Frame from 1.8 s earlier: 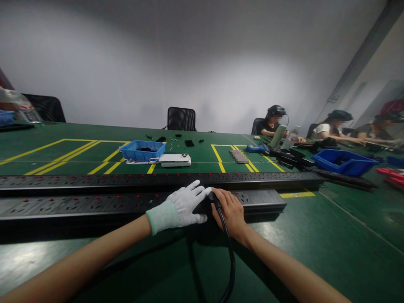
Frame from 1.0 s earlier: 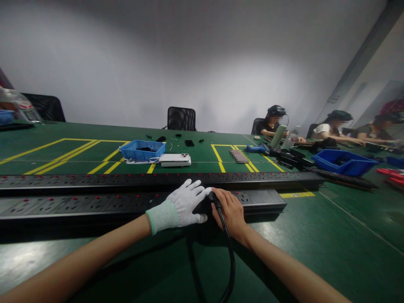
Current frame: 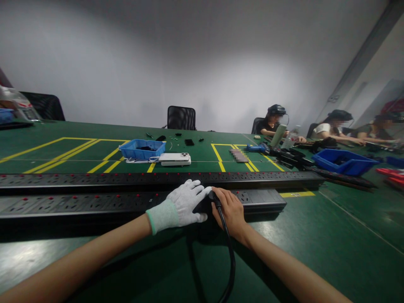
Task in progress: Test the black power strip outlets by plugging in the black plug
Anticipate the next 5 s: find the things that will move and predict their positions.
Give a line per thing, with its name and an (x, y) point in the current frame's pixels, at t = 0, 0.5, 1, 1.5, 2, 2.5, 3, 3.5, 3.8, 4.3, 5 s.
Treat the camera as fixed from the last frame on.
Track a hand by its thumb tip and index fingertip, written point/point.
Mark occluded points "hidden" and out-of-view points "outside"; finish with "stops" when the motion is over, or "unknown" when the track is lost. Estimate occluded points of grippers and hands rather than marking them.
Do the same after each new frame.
black plug with cord: (214, 197) (213, 197) (213, 197) (214, 196) (228, 182) (208, 189) (200, 188) (198, 188) (204, 189) (200, 187) (194, 193)
left hand: (207, 215)/(209, 189) (206, 215)/(209, 189) (205, 215)/(209, 189) (206, 216)/(210, 189) (208, 216)/(210, 189) (197, 216)/(201, 189) (196, 217)/(195, 188) stops

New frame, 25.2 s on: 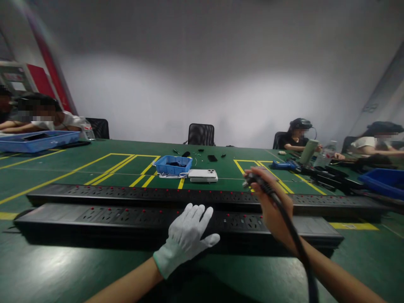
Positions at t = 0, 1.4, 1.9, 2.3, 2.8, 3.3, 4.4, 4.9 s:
black plug with cord: (251, 178) (212, 215) stops
left hand: (216, 234)/(213, 209) (215, 230)/(210, 208) (215, 230)/(211, 208) (214, 231)/(211, 209) (214, 230)/(211, 209) (214, 230)/(211, 208) (212, 224)/(210, 208) (204, 218)/(210, 208)
right hand: (253, 187)/(251, 173) (219, 223)/(211, 208) (218, 223)/(212, 209) (219, 223)/(212, 208) (219, 224)/(212, 209) (220, 223)/(212, 209) (220, 221)/(213, 209) (220, 219)/(212, 209)

